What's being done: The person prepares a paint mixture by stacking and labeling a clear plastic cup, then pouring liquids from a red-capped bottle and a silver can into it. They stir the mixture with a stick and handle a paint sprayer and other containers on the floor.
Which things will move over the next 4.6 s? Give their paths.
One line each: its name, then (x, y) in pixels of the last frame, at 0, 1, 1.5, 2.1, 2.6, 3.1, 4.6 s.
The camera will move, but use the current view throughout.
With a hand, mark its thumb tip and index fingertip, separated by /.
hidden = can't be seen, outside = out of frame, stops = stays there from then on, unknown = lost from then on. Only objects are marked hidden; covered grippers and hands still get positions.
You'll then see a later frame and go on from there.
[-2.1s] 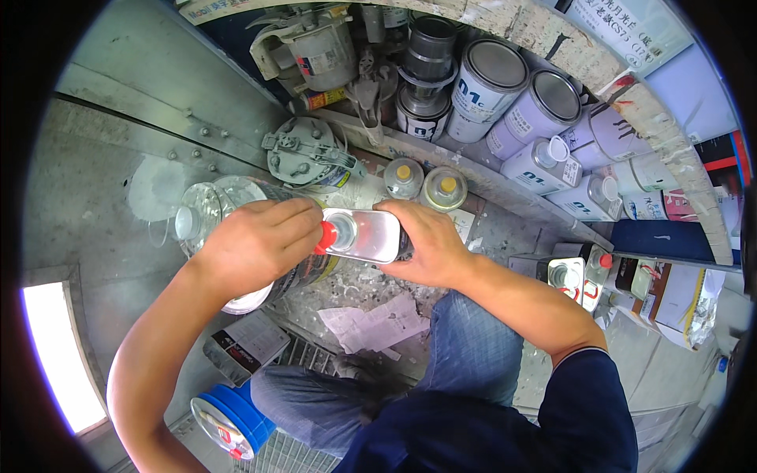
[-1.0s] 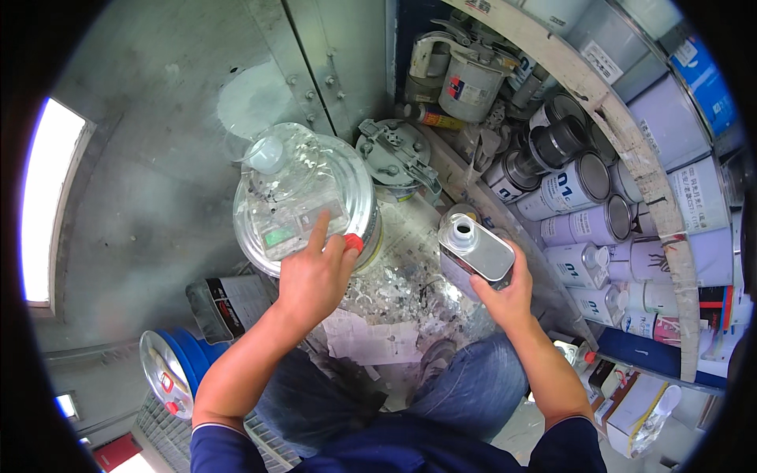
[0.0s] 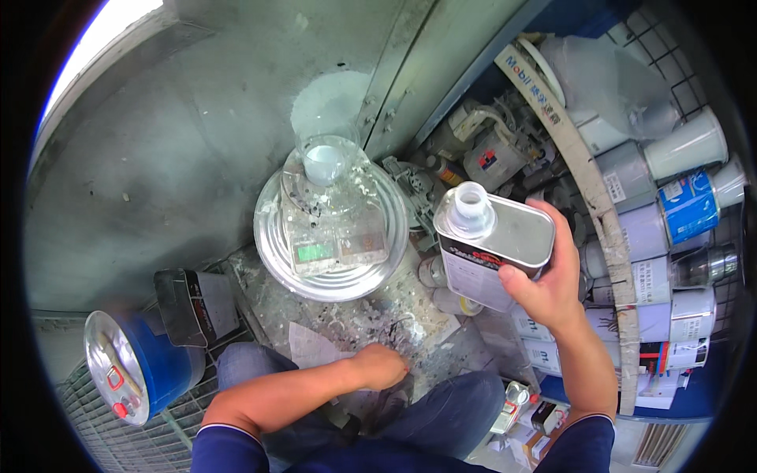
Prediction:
small rectangular metal can: (491, 248) (426, 165) (430, 164) (431, 145) (428, 153) (432, 167) (426, 346)
left hand: (406, 374)/(395, 367) (393, 357)/(383, 356) (393, 357)/(383, 357) (393, 358)/(383, 357) (392, 360)/(382, 358) (385, 360)/(382, 359) (376, 350)/(364, 342)
right hand: (501, 269)/(530, 200) (424, 155)/(429, 95) (425, 151)/(431, 98) (437, 109)/(452, 68) (430, 122)/(441, 80) (429, 148)/(434, 101) (432, 371)/(445, 318)

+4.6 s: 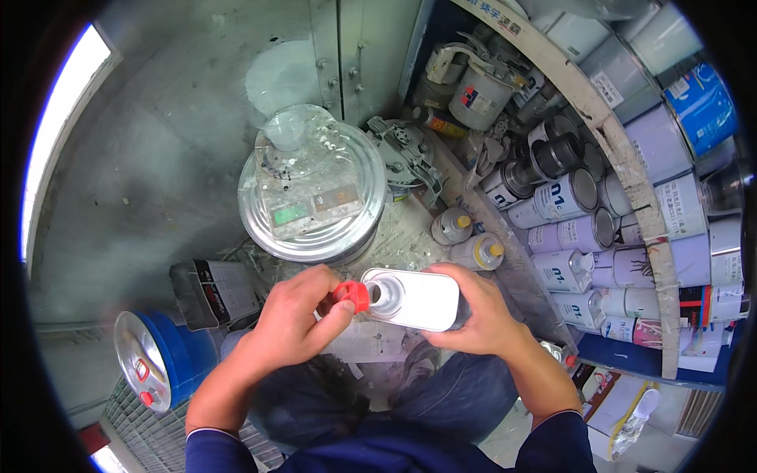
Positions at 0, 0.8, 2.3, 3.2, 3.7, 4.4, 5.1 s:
small rectangular metal can: (414, 300) (423, 309) (426, 308) (438, 221) (453, 212) (441, 204) (441, 204)
red screw cap: (351, 297) (359, 302) (364, 304) (453, 205) (466, 200) (458, 189) (458, 189)
large metal can with red handle: (552, 352) (552, 352) (552, 352) (552, 352) (552, 352) (538, 383) (549, 297)
left hand: (350, 305)/(339, 297) (364, 314)/(346, 308) (359, 316)/(351, 306) (409, 322)/(412, 309) (387, 327)/(394, 312) (384, 337)/(390, 321) (361, 264)/(349, 223)
right hand: (427, 330)/(431, 266) (416, 334)/(422, 278) (422, 333)/(418, 281) (423, 226)/(450, 231) (431, 212)/(460, 221) (508, 404)/(541, 402) (557, 331)/(609, 299)

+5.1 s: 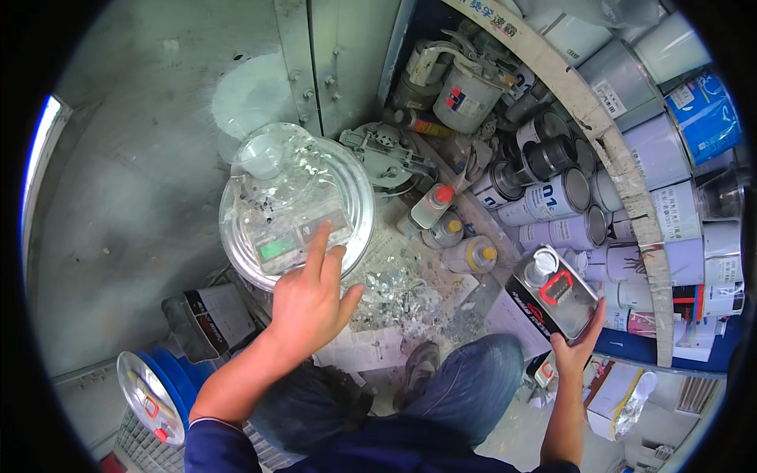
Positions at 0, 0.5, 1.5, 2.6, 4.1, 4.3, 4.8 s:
large metal can with red handle: (544, 305) (533, 273) (449, 315) (127, 159) (124, 148) (123, 145) (118, 141)
white plastic cap: (543, 263) (524, 184) (324, 252) hidden hidden hidden hidden
left hand: (355, 291)/(339, 252) (363, 283)/(340, 247) (318, 240)/(322, 224) (422, 320)/(412, 312) (421, 319)/(413, 310) (422, 320)/(413, 311) (423, 327)/(415, 317)
right hand: (553, 335)/(603, 298) (580, 313)/(640, 222) (480, 329)/(521, 227) (325, 141)/(213, 44) (319, 143)/(201, 79) (317, 142)/(200, 76) (309, 130)/(196, 56)

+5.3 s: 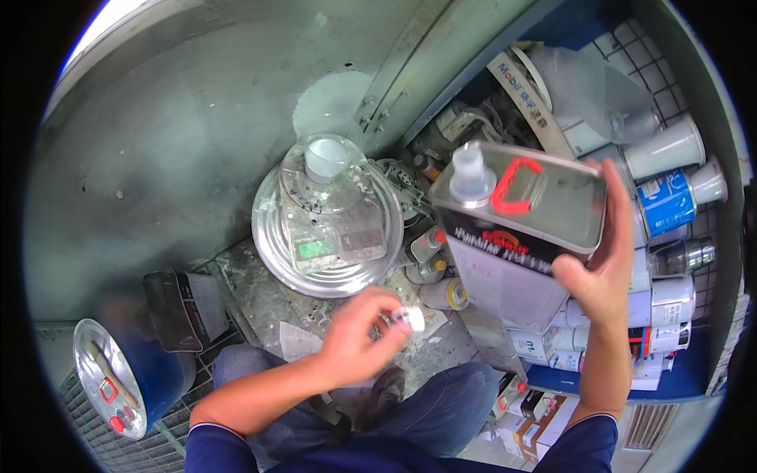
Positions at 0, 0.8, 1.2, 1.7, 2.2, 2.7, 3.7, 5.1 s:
large metal can with red handle: (516, 231) (513, 328) (519, 336) (485, 345) (485, 336) (493, 380) (491, 365) (489, 362)
white plastic cap: (409, 319) (377, 308) (390, 318) (339, 316) (377, 297) (504, 373) (488, 349) (522, 352)
left hand: (404, 327)/(400, 313) (405, 318)/(405, 300) (416, 328)/(432, 307) (370, 311)/(355, 335) (390, 330)/(394, 300) (361, 357)/(357, 344) (360, 350)/(361, 336) (376, 352)/(373, 338)
right hand: (553, 258)/(596, 159) (485, 360)/(517, 299) (491, 363)/(522, 304) (436, 370)/(460, 323) (462, 359)/(496, 310) (476, 394)/(497, 402) (473, 367)/(501, 372) (722, 273)/(720, 263)

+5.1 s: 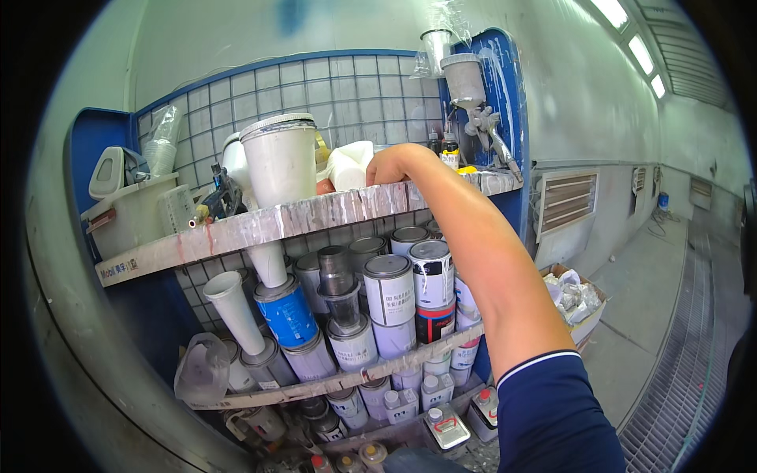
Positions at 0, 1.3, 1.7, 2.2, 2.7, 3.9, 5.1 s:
flat metal stirring stick: hidden (383, 190) (398, 161) (508, 389) outside hidden hidden
right hand: (377, 199)/(374, 193) (394, 212)/(391, 214) (410, 170)/(412, 175) (575, 385)/(575, 386) (522, 459)/(541, 460) unknown

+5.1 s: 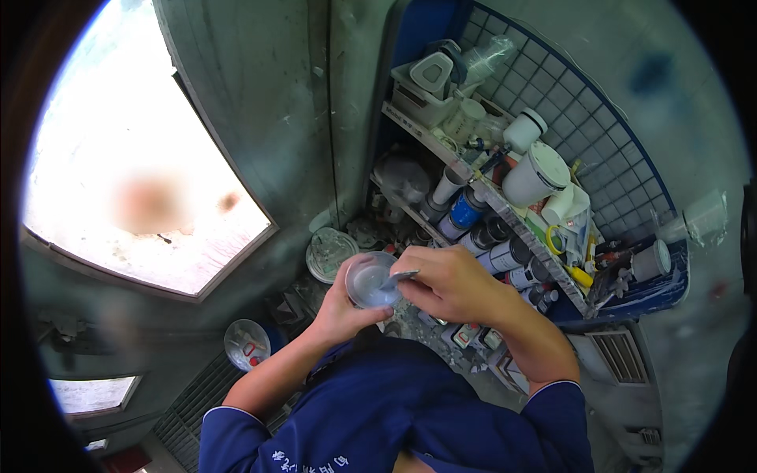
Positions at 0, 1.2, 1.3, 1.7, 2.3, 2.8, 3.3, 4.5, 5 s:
clear plastic mixing cup: (374, 280) (394, 295) (396, 295) (400, 294) (403, 292) (404, 291) (407, 294) (402, 292) (402, 283)
flat metal stirring stick: (399, 278) (409, 299) (416, 283) (420, 288) (430, 292) (428, 306) (432, 288) (437, 284) (442, 287)
left hand: (392, 314)/(372, 256) (402, 329)/(393, 273) (402, 327)/(393, 271) (403, 326)/(396, 273) (406, 325)/(399, 272) (408, 323)/(402, 271) (409, 323)/(403, 272) (406, 323)/(401, 269) (407, 319)/(401, 266)
right hand: (401, 287)/(397, 276) (410, 305)/(406, 293) (416, 296)/(411, 284) (418, 298)/(416, 285) (435, 302)/(430, 289) (430, 310)/(426, 297) (431, 297)/(429, 283) (433, 296)/(429, 283) (432, 305)/(425, 278)

